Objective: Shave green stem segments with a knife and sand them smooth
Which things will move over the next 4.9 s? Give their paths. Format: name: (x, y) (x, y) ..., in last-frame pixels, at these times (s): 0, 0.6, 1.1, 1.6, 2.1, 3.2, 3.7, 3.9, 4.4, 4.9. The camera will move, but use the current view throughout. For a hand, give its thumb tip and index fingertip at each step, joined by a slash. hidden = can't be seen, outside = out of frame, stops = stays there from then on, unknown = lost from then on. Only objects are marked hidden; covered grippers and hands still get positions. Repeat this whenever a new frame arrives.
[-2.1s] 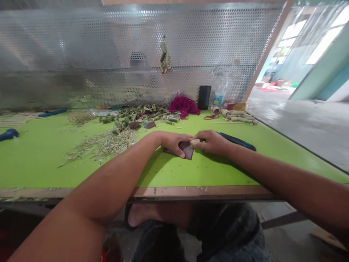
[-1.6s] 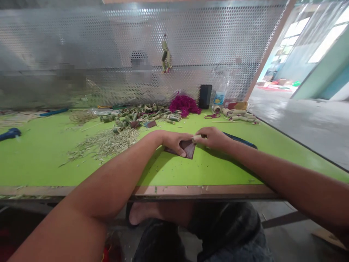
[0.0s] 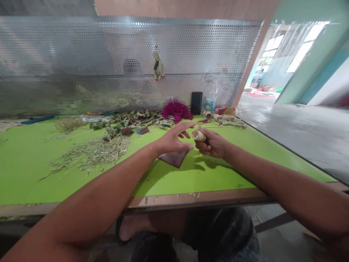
pale shaved stem segment: (199, 136) (193, 135) (179, 128) (171, 122) (174, 125) (179, 129) (179, 127) (178, 129) (179, 130) (182, 134)
blue and black utility knife: (227, 146) (227, 146) (227, 146) (226, 145) (201, 127) (193, 136) (222, 119) (196, 133) (194, 135) (214, 122)
left hand: (192, 147)/(198, 126) (193, 140)/(196, 130) (187, 131)/(182, 128) (181, 122)/(177, 120) (181, 128)/(176, 124) (182, 130)/(178, 133) (183, 130)/(180, 133) (182, 128)/(177, 132) (181, 130)/(178, 133) (188, 135)/(182, 136)
right hand: (198, 127)/(197, 138) (197, 130)/(193, 135) (201, 124)/(202, 130) (216, 144)/(217, 142) (190, 131)/(188, 127) (189, 139)/(190, 140) (210, 123)/(211, 126) (191, 134)/(193, 137) (191, 138)/(192, 139) (204, 125)/(205, 128)

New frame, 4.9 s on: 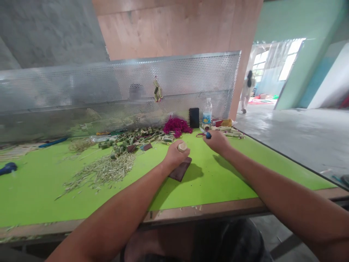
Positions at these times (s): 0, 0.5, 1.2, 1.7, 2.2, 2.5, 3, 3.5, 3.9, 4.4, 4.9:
pale shaved stem segment: (182, 148) (180, 146) (178, 145) (180, 146) (181, 146) (180, 146) (186, 154) (183, 150) (184, 150) (181, 147) (186, 156)
blue and black utility knife: (209, 135) (192, 151) (198, 142) (193, 151) (204, 141) (193, 151) (203, 139) (194, 147) (196, 143) (192, 151) (204, 137)
left hand: (187, 149)/(182, 150) (183, 149)/(180, 148) (185, 148)/(180, 146) (183, 150)/(180, 148) (187, 150)/(182, 147) (184, 150)/(180, 147) (189, 156)/(185, 154) (188, 155)/(183, 152) (187, 155)/(185, 154) (182, 151)/(180, 151) (187, 158)/(185, 158)
right hand: (202, 138)/(204, 140) (191, 153)/(192, 154) (198, 143)/(200, 144) (192, 154)/(193, 155) (200, 143)/(202, 144) (190, 154)/(192, 155) (201, 143)/(202, 146) (185, 152)/(185, 148) (187, 145)/(189, 147) (192, 155)/(191, 155) (203, 142)/(203, 143)

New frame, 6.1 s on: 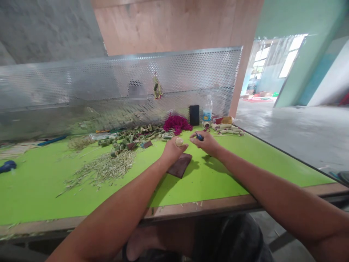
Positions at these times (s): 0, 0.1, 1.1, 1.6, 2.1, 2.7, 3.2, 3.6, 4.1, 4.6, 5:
pale shaved stem segment: (179, 142) (180, 142) (178, 136) (185, 138) (188, 141) (189, 146) (184, 154) (180, 164) (183, 164) (183, 160) (186, 155)
blue and black utility knife: (200, 137) (195, 141) (210, 141) (219, 150) stops
left hand: (186, 145)/(180, 146) (185, 146)/(180, 146) (181, 136)/(185, 137) (189, 145)/(190, 141) (196, 152)/(194, 161) (181, 171)/(189, 159) (181, 175)/(187, 158) (179, 176)/(185, 156) stops
right hand: (193, 140)/(193, 140) (186, 145)/(186, 142) (202, 146)/(206, 143) (191, 140)/(185, 136) (190, 141)/(185, 139) (187, 141)/(190, 148) (183, 153)/(182, 156) (181, 164)/(176, 160) (183, 163)/(179, 161) stops

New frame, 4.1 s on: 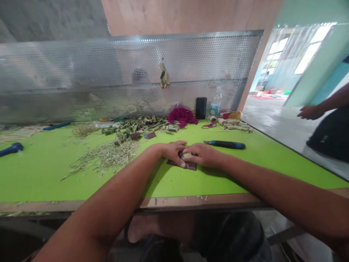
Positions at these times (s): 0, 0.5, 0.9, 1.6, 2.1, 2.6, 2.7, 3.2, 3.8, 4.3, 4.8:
pale shaved stem segment: (187, 156) (187, 152) (191, 147) (185, 157) (186, 154) (189, 151) (189, 150) (189, 152) (199, 137) (199, 136) (191, 146)
right hand: (187, 155)/(183, 153) (187, 155)/(182, 152) (187, 153)/(183, 150) (186, 155)/(181, 152) (187, 156)/(181, 152) (188, 154)/(183, 150) (187, 154)/(183, 149) (187, 156)/(181, 152) (201, 131)/(194, 136) (201, 127)/(195, 137) (191, 144)/(187, 143)

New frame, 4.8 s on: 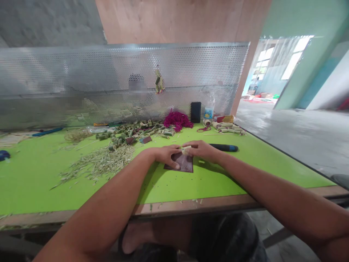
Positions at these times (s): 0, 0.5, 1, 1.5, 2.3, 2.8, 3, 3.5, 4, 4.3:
pale shaved stem segment: (187, 151) (184, 159) (184, 161) (185, 156) (185, 165) (186, 161) (188, 158) (189, 155) (195, 142) (197, 138)
right hand: (186, 148)/(182, 147) (184, 159)/(178, 155) (185, 159)/(179, 155) (184, 157)/(179, 152) (186, 161)/(179, 157) (187, 159)/(182, 157) (187, 159)/(181, 157) (186, 158)/(181, 155) (190, 145)/(188, 143) (197, 132)/(194, 140)

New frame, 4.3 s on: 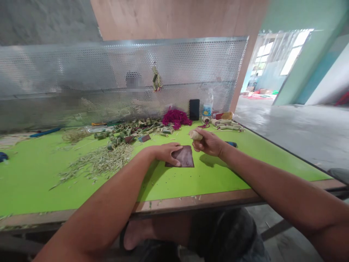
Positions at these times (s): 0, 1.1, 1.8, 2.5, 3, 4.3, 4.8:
pale shaved stem segment: (196, 135) (185, 154) (184, 158) (187, 152) (193, 145) (194, 140) (190, 139)
right hand: (196, 129)/(193, 138) (185, 155)/(180, 152) (185, 156)/(180, 155) (186, 155)/(181, 154) (189, 150)/(186, 147) (199, 139)/(194, 134) (194, 140)/(192, 136)

